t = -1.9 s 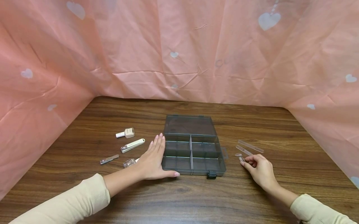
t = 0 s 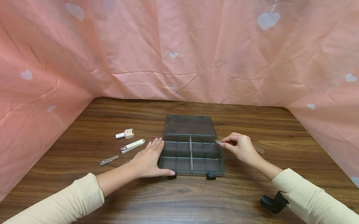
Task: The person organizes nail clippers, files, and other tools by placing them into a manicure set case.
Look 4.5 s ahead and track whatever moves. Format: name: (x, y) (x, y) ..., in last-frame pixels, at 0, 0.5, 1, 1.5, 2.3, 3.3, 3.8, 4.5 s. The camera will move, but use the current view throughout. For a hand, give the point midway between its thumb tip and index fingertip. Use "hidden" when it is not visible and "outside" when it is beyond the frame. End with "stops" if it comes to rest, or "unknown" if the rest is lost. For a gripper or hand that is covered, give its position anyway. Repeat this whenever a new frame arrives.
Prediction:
small clear nail tip: (219, 142) (204, 144) (200, 149) stops
small clear nail tip: hidden hidden hidden hidden hidden (238, 154) (233, 148) (222, 140)
right hand: (224, 144) (210, 145) (204, 147) (215, 142) (240, 153) (243, 155) (239, 149) (227, 141)

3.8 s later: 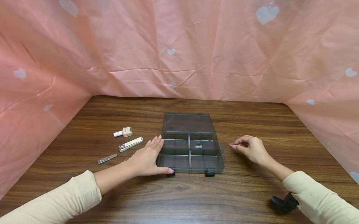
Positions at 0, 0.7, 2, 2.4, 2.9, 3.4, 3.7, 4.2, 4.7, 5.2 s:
small clear nail tip: (232, 145) (221, 137) hidden hidden hidden hidden hidden hidden hidden hidden
right hand: (237, 146) (226, 138) (215, 139) (228, 139) (247, 145) (258, 154) (259, 155) (259, 156) (257, 154) (253, 149)

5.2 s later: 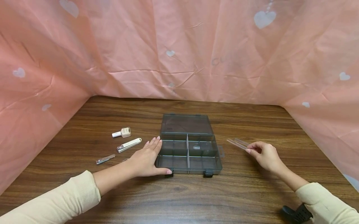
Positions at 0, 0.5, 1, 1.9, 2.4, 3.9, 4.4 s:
clear glass nail file: (238, 145) (229, 142) (214, 148) (202, 159) stops
right hand: (250, 150) (242, 147) (227, 152) (213, 159) (216, 155) (255, 142) (258, 145)

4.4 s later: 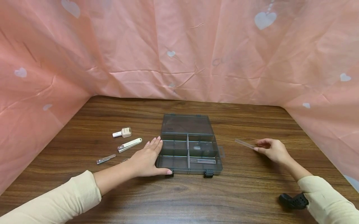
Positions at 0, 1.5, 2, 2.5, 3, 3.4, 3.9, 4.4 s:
clear glass nail file: (247, 144) (246, 143) (238, 142) (232, 143) (218, 151) (207, 160) (202, 165) (202, 167)
right hand: (258, 146) (258, 148) (251, 146) (246, 147) (233, 155) (223, 162) (216, 165) (216, 164)

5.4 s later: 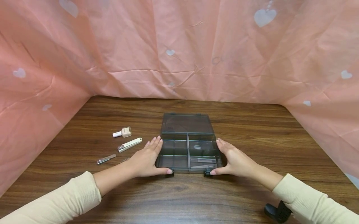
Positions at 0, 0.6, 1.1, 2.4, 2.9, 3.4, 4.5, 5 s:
large white nail clipper: (130, 144) (130, 144) (130, 144) (131, 144) (130, 143) (131, 141) (153, 135) (169, 139)

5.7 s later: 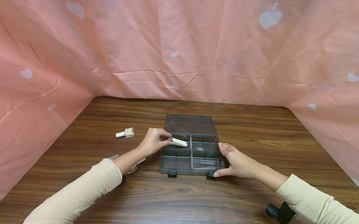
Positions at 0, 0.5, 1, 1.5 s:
left hand: (175, 140) (175, 144) (173, 139) (156, 141)

